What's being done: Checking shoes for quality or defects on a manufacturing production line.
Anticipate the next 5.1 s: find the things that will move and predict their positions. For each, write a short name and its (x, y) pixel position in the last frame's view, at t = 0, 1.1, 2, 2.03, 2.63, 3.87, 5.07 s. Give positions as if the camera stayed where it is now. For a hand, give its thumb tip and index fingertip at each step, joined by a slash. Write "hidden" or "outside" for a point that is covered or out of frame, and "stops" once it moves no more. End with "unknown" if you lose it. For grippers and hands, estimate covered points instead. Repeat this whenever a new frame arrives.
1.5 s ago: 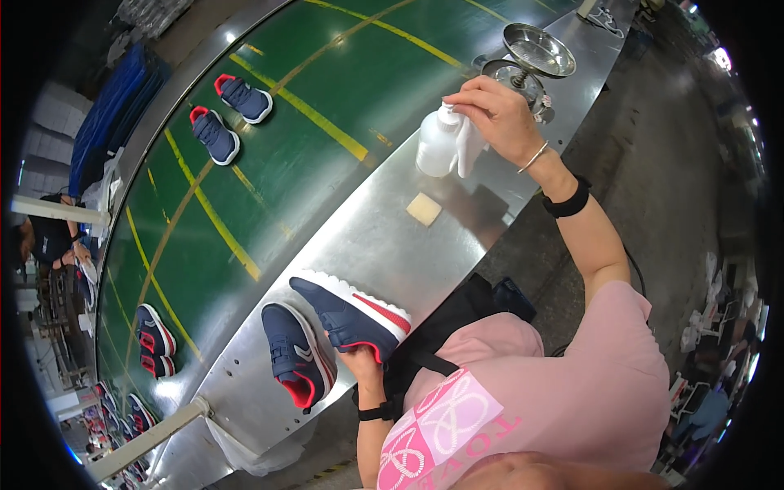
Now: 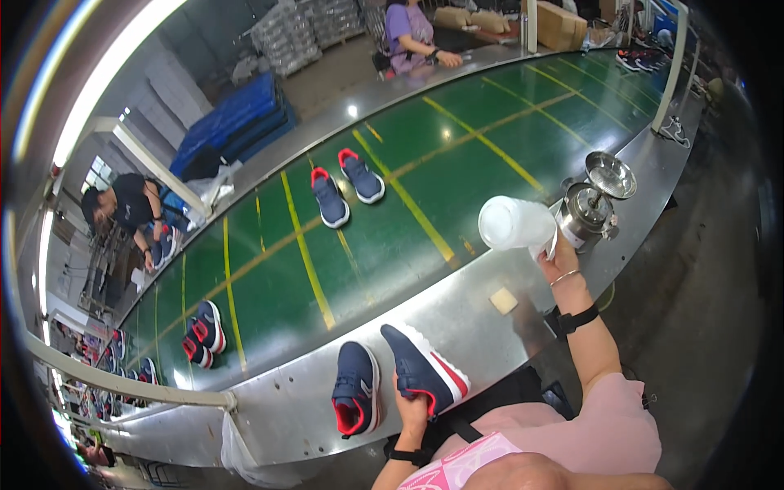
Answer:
navy sneaker with red lining (left foot): (424, 370) (433, 361) (439, 359) (439, 358) (441, 358) (432, 362) (336, 402)
navy sneaker with red lining (right foot): (356, 388) (356, 388) (356, 388) (356, 388) (356, 388) (356, 388) (375, 374)
white plastic bottle: (517, 225) (522, 246) stops
white wiping cloth: (544, 246) (538, 259) (440, 331) (440, 330) (439, 333) (600, 198) (605, 195)
left hand: (424, 385)/(405, 366) (431, 376)/(412, 358) (441, 376)/(414, 354) (441, 376)/(414, 354) (440, 377)/(415, 354) (434, 379)/(416, 358) (343, 425)/(350, 411)
right hand: (555, 218)/(547, 214) (538, 217)/(540, 213) (436, 334)/(431, 327) (436, 333)/(431, 326) (432, 330)/(427, 323) (610, 167)/(609, 158) (403, 367)/(394, 343)

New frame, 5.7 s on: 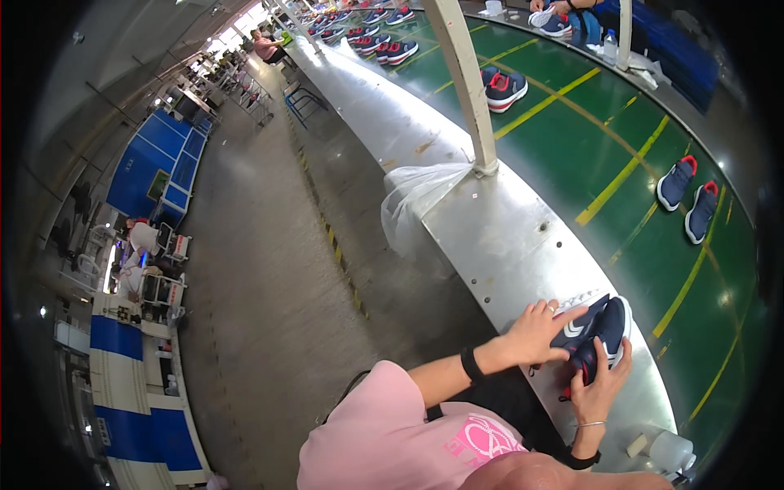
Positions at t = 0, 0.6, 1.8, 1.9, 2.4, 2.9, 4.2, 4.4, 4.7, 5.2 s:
navy sneaker with red lining (left foot): (578, 326) (557, 330) (553, 324) (553, 323) (556, 325) (575, 330) (573, 325) (583, 328) (661, 299) (689, 256)
navy sneaker with red lining (right foot): (608, 336) (599, 351) (600, 357) (599, 357) (599, 359) (616, 358) (628, 352) (627, 344) (681, 322) (711, 266)
left hand: (559, 348)/(582, 302) (540, 303)/(544, 304) (536, 298)/(541, 300) (536, 297)/(541, 300) (552, 307)/(553, 293) (568, 308)/(580, 313) (550, 326)/(555, 316) (551, 326)/(557, 319) (555, 332)/(562, 329) (555, 346)/(566, 340)
right hand: (593, 373)/(607, 341) (618, 363)/(629, 344) (624, 362)/(617, 348) (623, 362)/(616, 348) (621, 362)/(616, 348) (630, 367)/(622, 349) (561, 385)/(579, 361) (562, 383)/(579, 366) (647, 349)/(669, 332) (692, 242)/(700, 235)

